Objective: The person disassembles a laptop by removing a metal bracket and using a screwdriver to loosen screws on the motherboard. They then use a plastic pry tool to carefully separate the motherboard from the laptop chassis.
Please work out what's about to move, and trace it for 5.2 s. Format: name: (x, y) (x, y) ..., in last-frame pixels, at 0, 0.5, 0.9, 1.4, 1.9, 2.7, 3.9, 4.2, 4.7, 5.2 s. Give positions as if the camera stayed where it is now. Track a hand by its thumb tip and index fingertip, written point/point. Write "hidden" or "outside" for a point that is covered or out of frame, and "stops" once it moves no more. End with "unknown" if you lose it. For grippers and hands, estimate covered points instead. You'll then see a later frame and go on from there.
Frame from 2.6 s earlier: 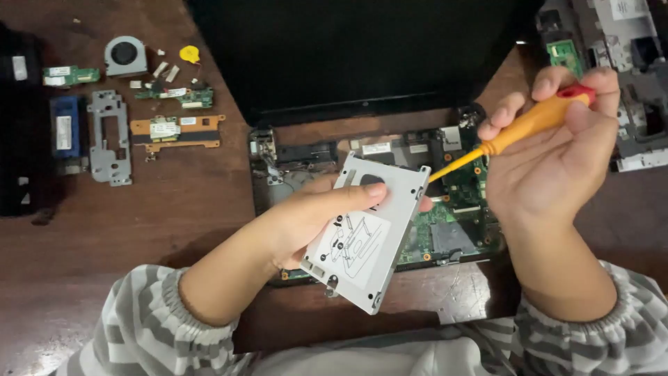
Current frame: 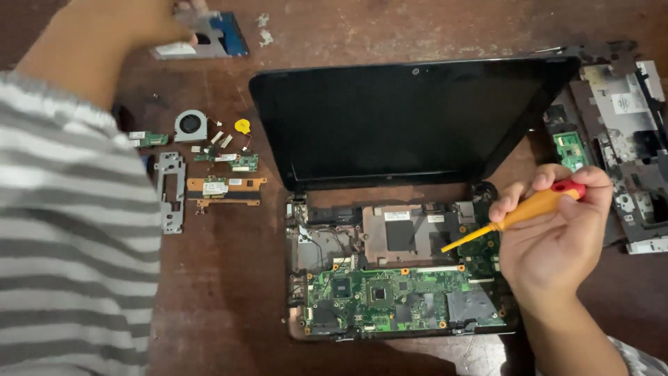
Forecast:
hard drive in metal bracket: (200, 37) (190, 60) (195, 84) stops
yellow screwdriver with red cap: (525, 211) (522, 213) (531, 205) (558, 251) (558, 246) (552, 239) (533, 233) stops
left hand: (184, 39)/(193, 25) (188, 82)/(198, 60) unknown
right hand: (556, 198)/(573, 182) (554, 198)/(570, 186) (576, 183)/(582, 180) (550, 224)/(554, 217) (531, 221)/(541, 218) (525, 212)/(535, 212) (505, 205)/(516, 210) (504, 205)/(516, 211) stops

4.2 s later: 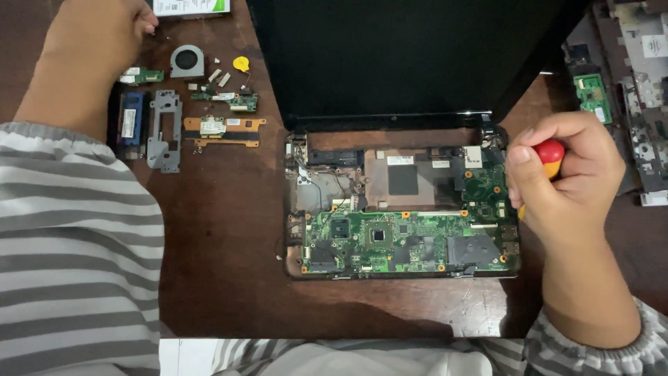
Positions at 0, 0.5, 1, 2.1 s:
yellow screwdriver with red cap: (544, 169) (542, 169) (541, 170) (562, 164)
left hand: (138, 24)/(144, 31) (151, 27)/(143, 17) (129, 16)/(138, 24) unknown
right hand: (514, 140)/(526, 146) (512, 142)/(523, 148) (510, 143)/(522, 147) (538, 134)/(553, 139)

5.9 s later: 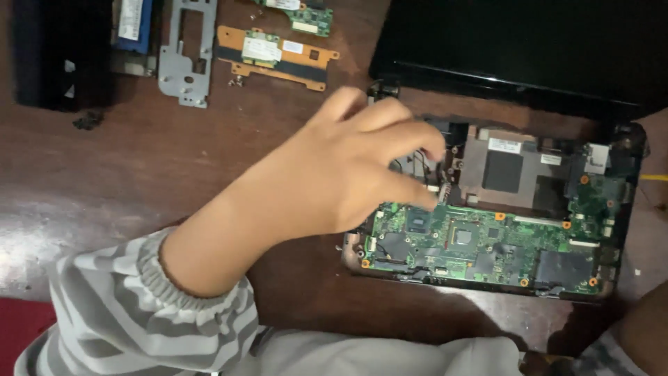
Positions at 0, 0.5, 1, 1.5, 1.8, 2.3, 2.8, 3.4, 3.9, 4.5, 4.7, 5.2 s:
yellow screwdriver with red cap: hidden hidden (598, 237) (524, 222) (510, 221) (484, 250) (472, 241) (484, 290) (463, 264) (465, 283) (464, 285) (546, 299)
left hand: (394, 167)/(427, 207) (368, 184)/(376, 195) (391, 198)/(371, 198) (373, 229)/(376, 191) (372, 223)/(375, 190) (371, 216)/(374, 191) (372, 220)/(381, 190) (382, 227)/(381, 188) (378, 227)/(389, 187) (400, 222)/(392, 183) (404, 226)/(385, 190) (404, 225)/(386, 191)

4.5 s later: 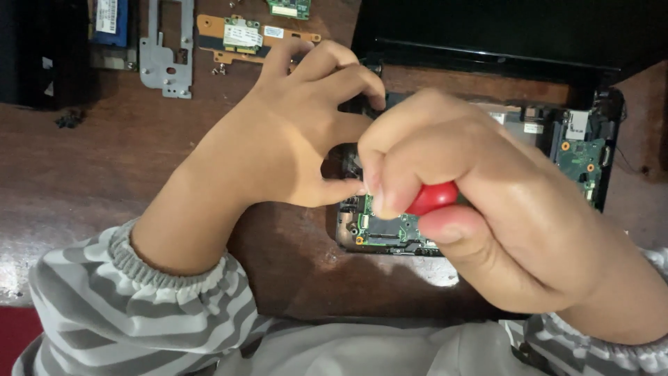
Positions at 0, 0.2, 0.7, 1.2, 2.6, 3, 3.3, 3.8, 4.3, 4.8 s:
yellow screwdriver with red cap: (423, 198) (422, 201) (494, 196) (449, 183) (427, 212) (448, 203) (470, 214) (449, 199) (458, 181) (453, 199)
left hand: (379, 181)/(370, 142) (382, 183)/(362, 150) (383, 183)/(364, 151) (369, 181)/(371, 143) (375, 174)/(365, 152) (376, 183)/(362, 154) (366, 185)/(372, 155) (369, 189)/(368, 147) (368, 189)/(375, 152) (382, 179)/(368, 156)
right hand: (451, 217)/(384, 201) (449, 210)/(374, 204) (472, 207)/(437, 228) (453, 193)/(469, 165) (481, 240)/(452, 216) (512, 258)/(465, 238) (455, 233)/(420, 233) (451, 215)/(459, 203) (489, 220)/(498, 203) (488, 226)/(502, 204)

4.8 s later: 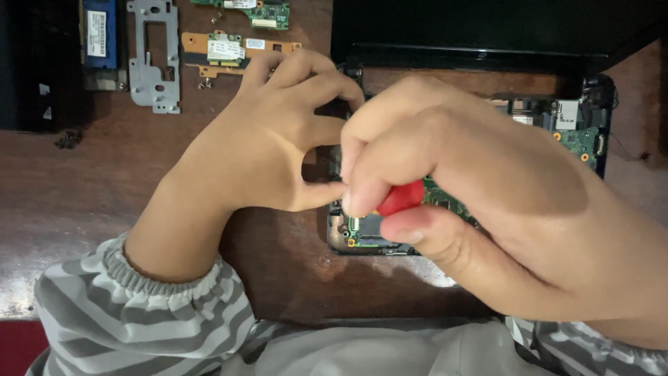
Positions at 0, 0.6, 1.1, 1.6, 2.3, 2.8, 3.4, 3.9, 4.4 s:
yellow screwdriver with red cap: (397, 197) (412, 201) (427, 209) (401, 200) (377, 209) (399, 180) (420, 197) (397, 213) (382, 186)
left hand: (362, 180)/(347, 159) (362, 181)/(351, 152) (357, 175)/(347, 154) (351, 189)/(348, 153) (359, 186)/(346, 148) (363, 189)/(350, 148) (358, 180)/(348, 154) (349, 189)/(355, 151) (358, 179)/(342, 154)
right hand: (428, 222)/(447, 200) (400, 247)/(422, 217) (354, 223)/(385, 190) (436, 261)/(464, 216) (410, 245)/(444, 195) (376, 231)/(414, 177) (366, 198)/(396, 189) (361, 224)/(412, 193) (358, 190)/(377, 171)

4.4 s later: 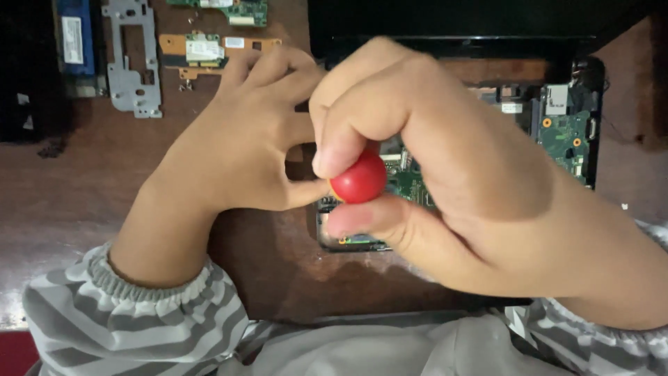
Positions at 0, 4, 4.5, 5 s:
yellow screwdriver with red cap: (357, 178) (570, 148) (565, 141) (557, 148)
small motherboard screw: hidden (202, 82) (228, 109) (212, 111)
left hand: (347, 173)/(330, 149) (186, 80)/(190, 84) (211, 108)/(218, 109) (339, 194)/(340, 186)
right hand: (332, 183)/(352, 163) (661, 167)/(621, 117) (661, 149)/(623, 116) (655, 162)/(598, 111)

